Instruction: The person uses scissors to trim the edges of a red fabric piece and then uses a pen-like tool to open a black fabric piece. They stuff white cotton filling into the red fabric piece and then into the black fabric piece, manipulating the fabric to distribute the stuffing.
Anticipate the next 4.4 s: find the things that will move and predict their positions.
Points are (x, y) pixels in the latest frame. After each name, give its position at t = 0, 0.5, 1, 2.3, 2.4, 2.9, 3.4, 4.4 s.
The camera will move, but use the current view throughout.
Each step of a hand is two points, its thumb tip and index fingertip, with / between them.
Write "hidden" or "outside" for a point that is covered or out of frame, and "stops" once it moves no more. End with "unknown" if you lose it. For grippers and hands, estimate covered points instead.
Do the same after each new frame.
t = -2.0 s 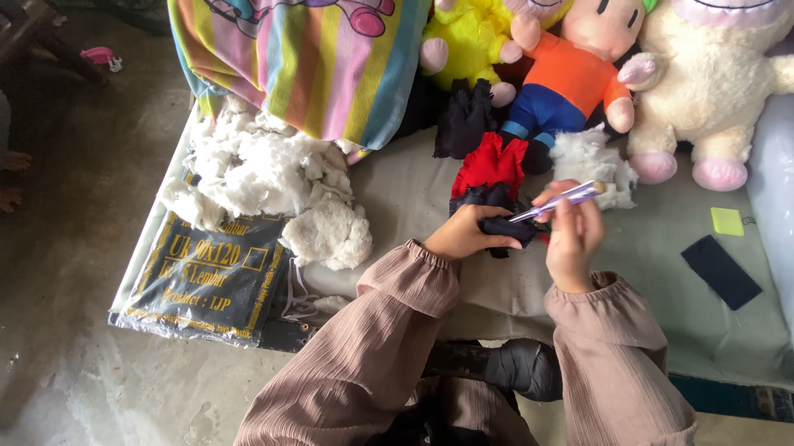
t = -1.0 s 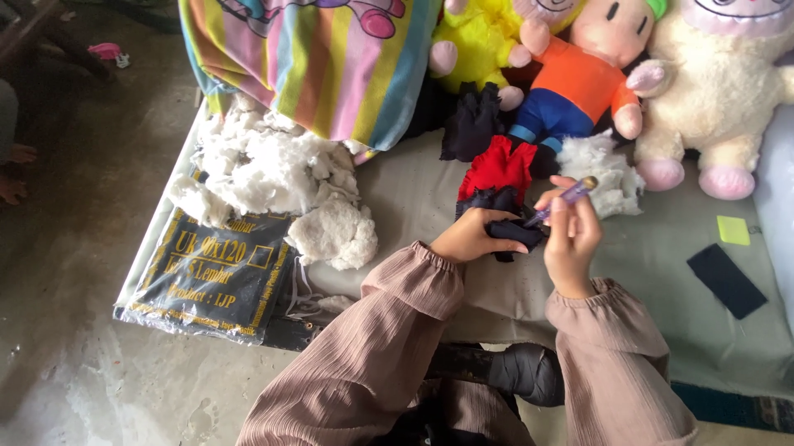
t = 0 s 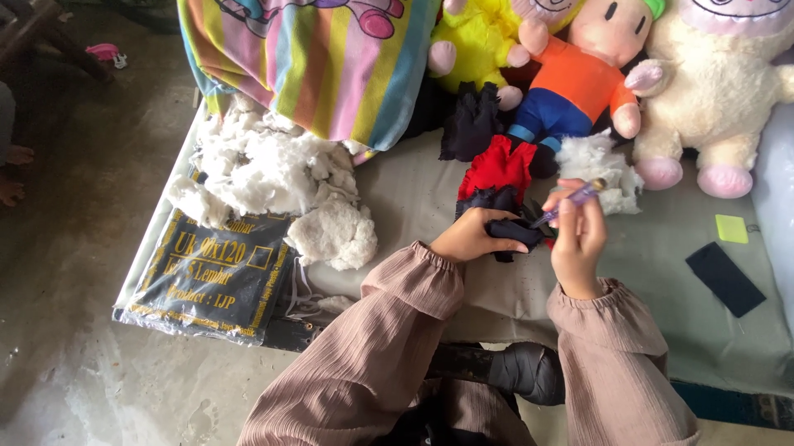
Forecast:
clear purple screwdriver: (569, 202) (576, 203) (574, 201) (527, 208) (515, 213) (563, 221) (603, 190) (604, 207)
black fabric piece: (514, 234) (512, 233) (511, 236) (423, 180) (423, 183) (410, 190) stops
black fabric piece: (489, 203) (489, 203) (489, 203) (489, 203) (478, 221) (530, 213) (526, 219) (517, 222)
left hand: (524, 252)/(521, 223) (526, 251)/(520, 222) (525, 242)/(521, 222) (407, 166)/(398, 165) (410, 165)/(396, 162) (469, 199)/(502, 166) (513, 232)/(518, 207) (513, 225)/(517, 216)
right hand: (564, 199)/(557, 182) (584, 199)/(578, 180) (575, 195)/(571, 177) (495, 220)/(514, 204) (489, 227)/(510, 218) (540, 200)/(535, 194) (586, 179)/(578, 186) (646, 195)/(619, 191)

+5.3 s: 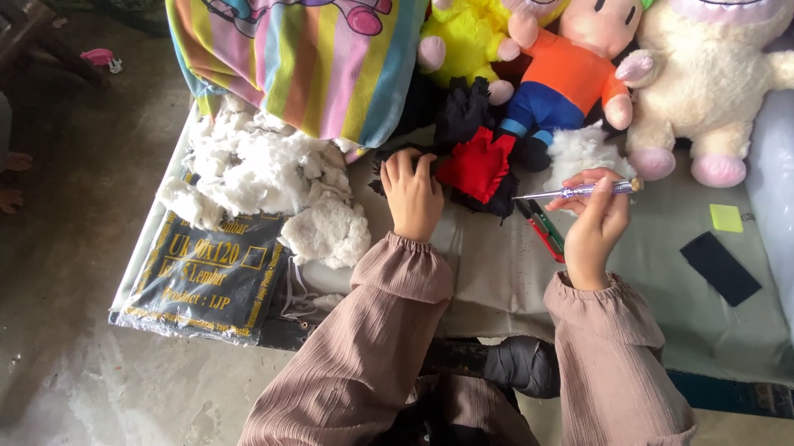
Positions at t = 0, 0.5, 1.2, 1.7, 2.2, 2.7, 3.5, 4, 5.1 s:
clear purple screwdriver: (581, 191) (580, 191) (544, 209) (512, 214) (519, 213) (516, 215) (530, 215) (556, 214) (532, 212)
red fabric piece: (478, 165) (478, 165) (478, 165) (478, 165) (478, 165) (478, 165) (483, 169) (505, 213) (492, 235)
black fabric piece: (422, 173) (422, 175) (489, 200) (470, 214) (435, 203) (411, 207) stops
left hand: (432, 180)/(432, 159) (426, 180)/(420, 153) (502, 208)/(506, 198) (471, 188)/(469, 165) (466, 193)/(467, 162) (455, 200)/(453, 161) (468, 176)/(462, 164) (508, 218)/(503, 177) (498, 209)/(499, 185)
right hand: (611, 181)/(588, 172) (609, 182)/(587, 173) (526, 191)/(528, 212) (490, 226)/(518, 234) (496, 214)/(521, 234) (496, 213)/(521, 236) (484, 220)/(525, 218) (508, 220)/(532, 218) (493, 224)/(521, 220)

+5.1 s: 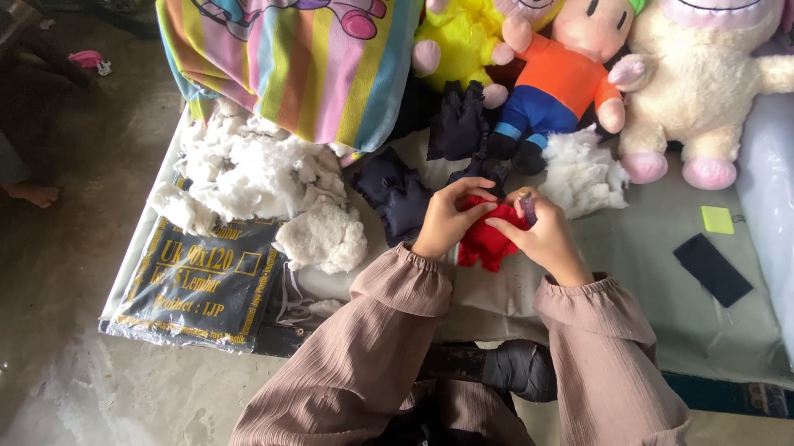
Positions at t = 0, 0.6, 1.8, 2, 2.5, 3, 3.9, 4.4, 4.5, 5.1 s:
clear purple screwdriver: (528, 211) (600, 205) (585, 210) (576, 209) (563, 207) (564, 208) (565, 203) (566, 211) (563, 205) (616, 222)
red fabric piece: (491, 232) (509, 230) (514, 232) (510, 230) (507, 231) (508, 231) (509, 230) (509, 230) stops
left hand: (495, 208)/(496, 184) (509, 244)/(513, 219) (517, 246)/(521, 223) (514, 244)/(518, 222) (514, 245)/(516, 225) (517, 248)/(517, 225) (518, 244)/(518, 221) (515, 244)/(516, 221) (515, 243)/(514, 220) (505, 223)/(504, 217)
right hand: (490, 223)/(518, 219) (646, 182)/(603, 191) (602, 188)/(579, 204) (586, 188)/(563, 201) (563, 186)/(549, 201) (552, 189)/(537, 212) (565, 184)/(550, 191) (574, 190)/(559, 194) (562, 185)/(549, 192) (658, 215)/(629, 213)

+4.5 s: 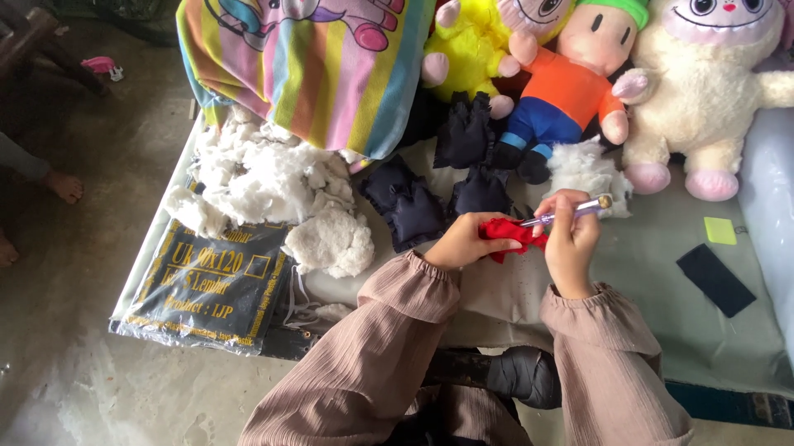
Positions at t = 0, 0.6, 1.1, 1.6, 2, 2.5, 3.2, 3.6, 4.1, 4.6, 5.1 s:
clear purple screwdriver: (568, 212) (620, 230) (535, 211) (540, 210) (549, 207) (539, 247) stops
red fabric piece: (510, 235) (507, 238) (500, 230) (501, 226) (494, 209) (471, 194) (486, 229) (477, 232) stops
small tuft of white cotton: hidden hidden hidden hidden hidden hidden (603, 174) (503, 217) (514, 216) stops
left hand: (518, 250)/(518, 227) (508, 230)/(508, 224) (503, 213)/(497, 193) (506, 213)/(499, 192) (495, 195)/(483, 179) (457, 173)/(452, 170) (482, 214)/(481, 188) (513, 228)/(512, 203) (518, 224)/(504, 225) (517, 226)/(508, 225) (518, 228)/(510, 227)
right hand: (565, 194)/(552, 200) (660, 224)/(632, 221) (510, 210)/(520, 208) (516, 215)/(524, 219) (543, 199)/(537, 211) (580, 189)/(578, 187) (594, 185)/(620, 162) (518, 216)/(520, 205) (524, 202)/(520, 200) (532, 200)/(522, 199) (535, 200)/(525, 196)

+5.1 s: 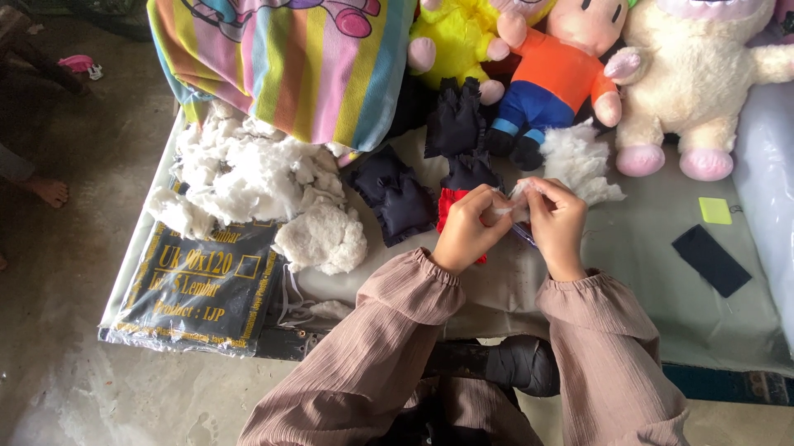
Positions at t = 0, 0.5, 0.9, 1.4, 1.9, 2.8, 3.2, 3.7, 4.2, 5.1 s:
red fabric piece: (463, 223) (463, 223) (463, 223) (463, 223) (477, 225) (505, 219) (504, 220) (492, 218) (498, 223) (499, 223)
small tuft of white cotton: (512, 204) (510, 209) (508, 198) (515, 186) (623, 165) (632, 175) stops
left hand: (511, 216)/(504, 216) (507, 220)/(504, 213) (501, 211)/(503, 198) (499, 197)/(487, 159) (468, 197)/(463, 191) (509, 208)/(499, 175) (503, 209)/(500, 198) (496, 216)/(498, 193) (490, 209)/(492, 205) (492, 204)/(494, 203)
right hand: (528, 187)/(518, 184) (577, 175)/(573, 172) (541, 192)/(536, 175) (531, 191)/(529, 187) (626, 182)/(635, 176) (519, 198)/(516, 201) (527, 194)/(515, 191) (505, 205)/(503, 200) (499, 206)/(501, 204) (537, 193)/(526, 203)

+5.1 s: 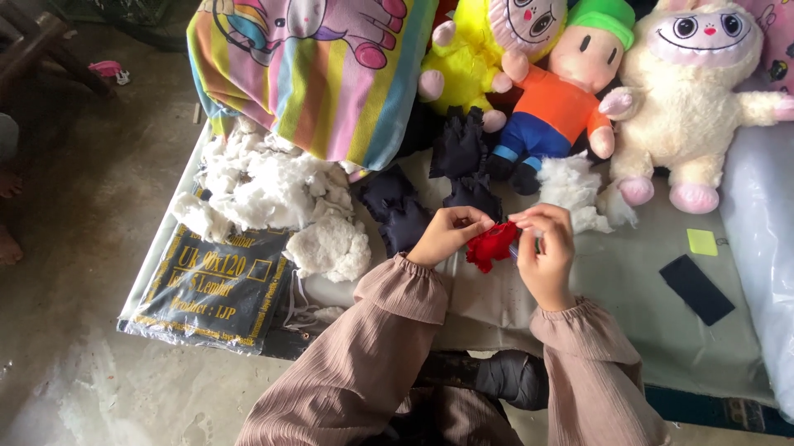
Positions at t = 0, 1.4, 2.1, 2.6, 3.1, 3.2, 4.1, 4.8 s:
left hand: (489, 226)/(491, 225) (494, 249)/(501, 231) (494, 251)/(499, 232) (497, 241)/(497, 227) (497, 246)/(498, 230) (498, 248)/(499, 233) (499, 240)/(506, 215) (487, 219)/(497, 194)
right hand: (530, 219)/(519, 227) (504, 226)/(516, 218) (509, 233)/(502, 229) (503, 226)/(503, 227) (505, 221)/(505, 236) (502, 224)/(506, 241) (506, 220)/(507, 224) (517, 221)/(501, 228)

